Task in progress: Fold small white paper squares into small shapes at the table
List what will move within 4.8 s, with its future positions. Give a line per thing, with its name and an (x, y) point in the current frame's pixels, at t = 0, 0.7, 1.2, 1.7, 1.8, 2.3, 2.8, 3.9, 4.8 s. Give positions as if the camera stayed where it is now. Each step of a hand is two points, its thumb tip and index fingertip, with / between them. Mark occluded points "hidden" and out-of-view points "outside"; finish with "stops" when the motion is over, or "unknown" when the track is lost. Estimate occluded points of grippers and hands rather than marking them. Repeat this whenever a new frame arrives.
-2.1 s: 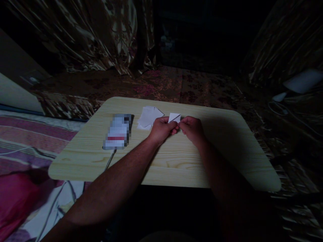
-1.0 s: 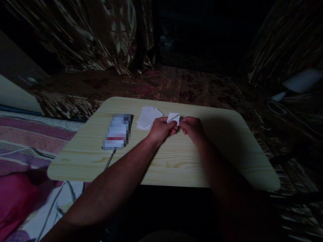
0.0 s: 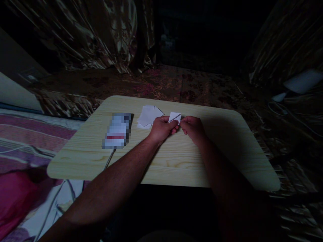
left hand: (180, 122)/(178, 125) (180, 122)/(179, 125) (180, 122)/(178, 124) (181, 124)/(180, 126) (181, 125)/(180, 126) (181, 125)/(180, 126) (181, 127)/(180, 128) stops

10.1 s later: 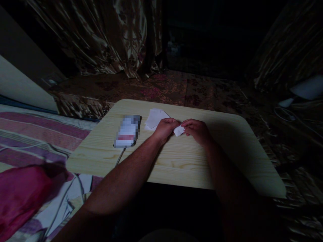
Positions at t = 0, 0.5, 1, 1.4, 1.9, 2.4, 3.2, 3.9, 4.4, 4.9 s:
small folded white paper: (179, 130) (182, 132) (183, 131) (183, 131) (184, 131) (184, 130) (186, 130) (186, 131) (185, 134) (184, 129)
left hand: (182, 124)/(179, 126) (184, 126)/(182, 128) (183, 130)/(183, 126) (184, 131)/(183, 125) (185, 131)/(183, 125) (184, 130)/(183, 125) (185, 131)/(183, 126) (185, 130)/(183, 126) (184, 127)/(183, 129) (182, 122)/(181, 125)

